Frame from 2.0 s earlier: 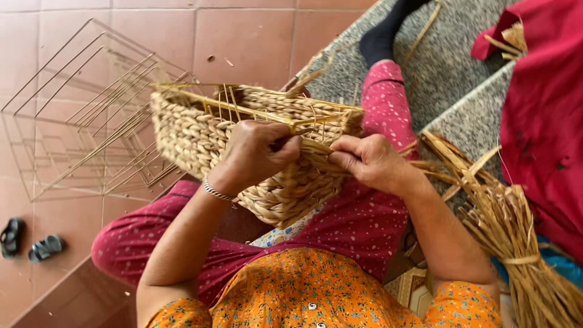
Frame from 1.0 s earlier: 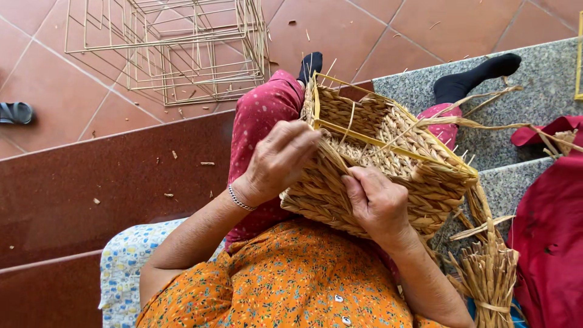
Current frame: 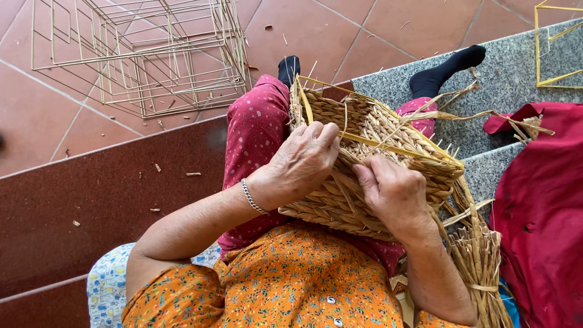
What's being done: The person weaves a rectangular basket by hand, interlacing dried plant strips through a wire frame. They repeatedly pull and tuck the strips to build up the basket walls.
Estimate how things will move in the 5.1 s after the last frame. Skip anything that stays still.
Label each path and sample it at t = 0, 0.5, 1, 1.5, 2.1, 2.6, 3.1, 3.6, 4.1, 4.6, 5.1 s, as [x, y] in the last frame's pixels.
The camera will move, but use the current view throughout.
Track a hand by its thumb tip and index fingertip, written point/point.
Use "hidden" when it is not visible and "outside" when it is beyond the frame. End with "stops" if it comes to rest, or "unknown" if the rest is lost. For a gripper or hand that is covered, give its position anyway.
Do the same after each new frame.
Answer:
woven rectangular basket: [369, 159] [367, 157] [368, 157] [369, 158] [370, 160] [373, 159] [374, 164] [372, 169] [373, 173] [369, 176] [375, 174]
dried plant weaving strips: [351, 162] [367, 164] [361, 162] [347, 175] [357, 173] [365, 179] [398, 181] [360, 157] [380, 189] [345, 170] [343, 171]
left hand: [326, 153]/[330, 137] [328, 163]/[345, 149] [342, 163]/[348, 143] [331, 156]/[328, 151] [344, 145]/[337, 138] [351, 147]/[362, 130] [353, 161]/[362, 147] [344, 144]/[358, 150] [340, 175]/[350, 177] [342, 141]/[346, 142] [350, 144]/[308, 157]
right hand: [357, 164]/[365, 164] [360, 167]/[360, 157] [362, 155]/[366, 166] [353, 157]/[373, 171] [342, 200]/[368, 184] [382, 204]/[381, 187] [396, 184]/[391, 167] [353, 189]/[352, 175] [348, 196]/[353, 188] [339, 198]/[334, 184] [340, 202]/[333, 186]

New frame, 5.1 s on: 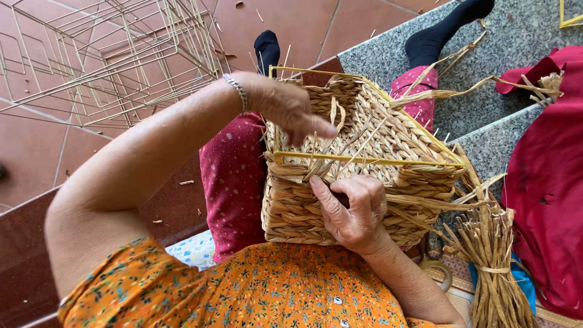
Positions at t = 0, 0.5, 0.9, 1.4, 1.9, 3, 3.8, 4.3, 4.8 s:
dried plant weaving strips: [323, 162] [336, 161] [350, 162] [360, 158] [348, 167] [356, 174] [286, 178] [279, 184] [347, 184]
left hand: [331, 132]/[292, 149] [352, 159]/[335, 162] [360, 162]/[358, 161] [377, 138]/[389, 123] [321, 120]/[349, 95] [319, 160]/[319, 101] [322, 169]/[324, 164] [320, 177]/[326, 175] [298, 126]/[318, 102]
right hand: [325, 194]/[313, 179] [334, 190]/[332, 194] [360, 179]/[364, 171] [358, 184]/[358, 156] [363, 181]/[364, 171] [374, 187]/[380, 181] [360, 187]/[367, 162] [374, 175]/[375, 162] [371, 165]/[382, 151]

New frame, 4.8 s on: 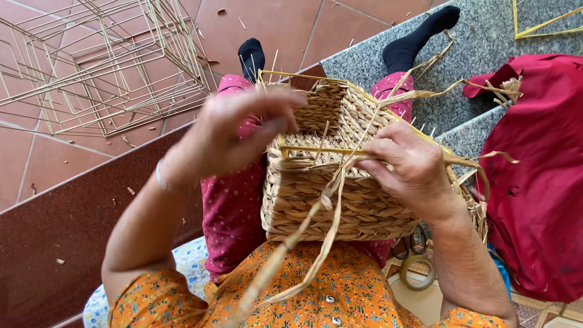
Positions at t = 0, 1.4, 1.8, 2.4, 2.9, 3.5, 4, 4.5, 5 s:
dried plant weaving strips: [337, 182] [327, 162] [330, 166] [334, 169] [332, 171] [330, 173] [339, 180] [323, 167] [318, 160]
left hand: [286, 128]/[304, 103] [279, 16]/[248, 4] unknown
right hand: [359, 163]/[369, 148] [326, 179]/[337, 172] [328, 179]/[338, 175] [328, 177]/[337, 171] [326, 175]/[337, 172] [321, 171]/[333, 169] [324, 162]/[332, 162] [337, 158]/[340, 156] [412, 202]/[414, 202]

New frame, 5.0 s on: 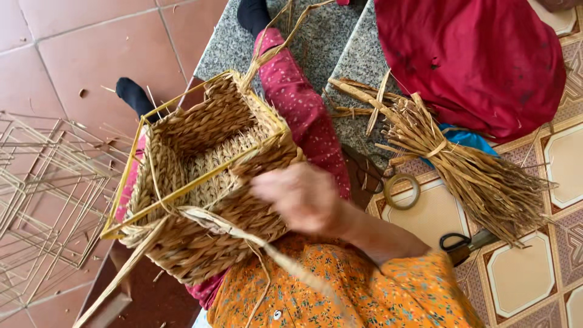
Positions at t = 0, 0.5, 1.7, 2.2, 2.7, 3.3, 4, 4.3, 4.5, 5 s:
woven rectangular basket: [210, 178] [210, 178] [210, 178] [195, 183] [195, 179] [201, 169] [196, 179] [198, 170] [196, 168] [189, 175]
dried plant weaving strips: [187, 214] [187, 214] [187, 214] [168, 215] [165, 224] [155, 216] [158, 243] [165, 235] [157, 233] [157, 244]
left hand: [166, 290]/[154, 270] outside/[81, 316] unknown
right hand: [276, 188]/[271, 191] [346, 83]/[350, 81] [219, 188]/[177, 191] [164, 251]/[128, 259] [134, 241]/[103, 249] [135, 224]/[112, 227] [123, 257]/[112, 258] [121, 242]/[123, 243] [125, 233]/[129, 233] [108, 250]/[89, 260]

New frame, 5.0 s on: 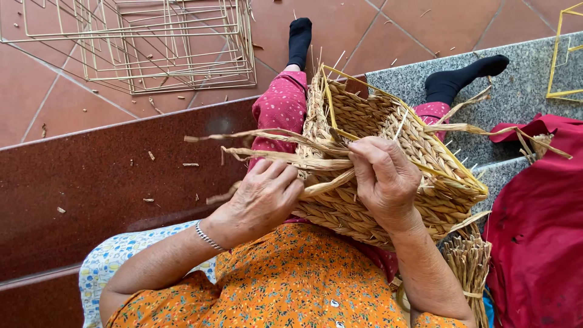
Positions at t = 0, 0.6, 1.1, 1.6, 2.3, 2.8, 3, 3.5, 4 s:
dried plant weaving strips: [314, 166] [313, 169] [285, 159] [299, 187] [356, 143] [352, 146] [353, 146] [347, 160] [348, 161]
left hand: [304, 202]/[301, 185] [300, 192]/[300, 184] [259, 169]/[260, 149] [291, 147]/[285, 132] [328, 181]/[340, 157] [336, 187]/[344, 164] [336, 194]/[347, 169] [334, 148]/[342, 157] [334, 154]/[350, 156]
right hand: [352, 150]/[356, 146] [347, 161]/[352, 145] [339, 174]/[339, 151] [341, 187]/[342, 178] [343, 189]/[345, 181] [346, 187]/[346, 182] [347, 187]/[349, 182] [330, 196]/[352, 196] [330, 184]/[349, 190]

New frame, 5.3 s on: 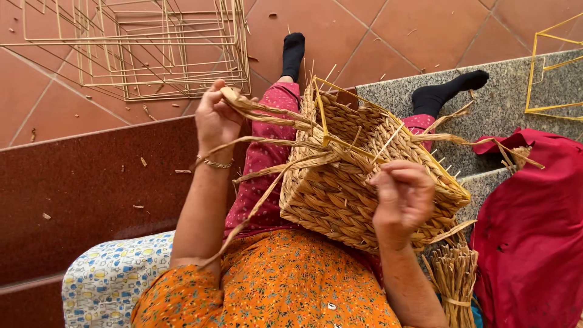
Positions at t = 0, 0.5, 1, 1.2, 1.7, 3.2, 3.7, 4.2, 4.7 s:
woven rectangular basket: [369, 169] [368, 172] [367, 174] [371, 175] [371, 177] [367, 177] [388, 164] [347, 136] [333, 132]
dried plant weaving strips: [282, 123] [247, 126] [290, 153] [297, 150] [305, 168] [308, 156] [327, 115] [355, 170] [355, 170]
left hand: [221, 90]/[224, 79] [140, 96]/[151, 96] [301, 144]/[299, 102] [307, 149]/[315, 117] [308, 177]/[291, 172] [307, 153]/[303, 146] [216, 86]/[226, 72] [255, 91]/[243, 78] [258, 119]/[236, 96]
right hand: [383, 174]/[397, 174] [350, 158]/[352, 130] [343, 162]/[339, 136] [345, 163]/[341, 142] [347, 166]/[345, 147] [335, 165]/[341, 150] [397, 122]/[421, 116] [471, 170]/[495, 172] [431, 157]/[432, 146]

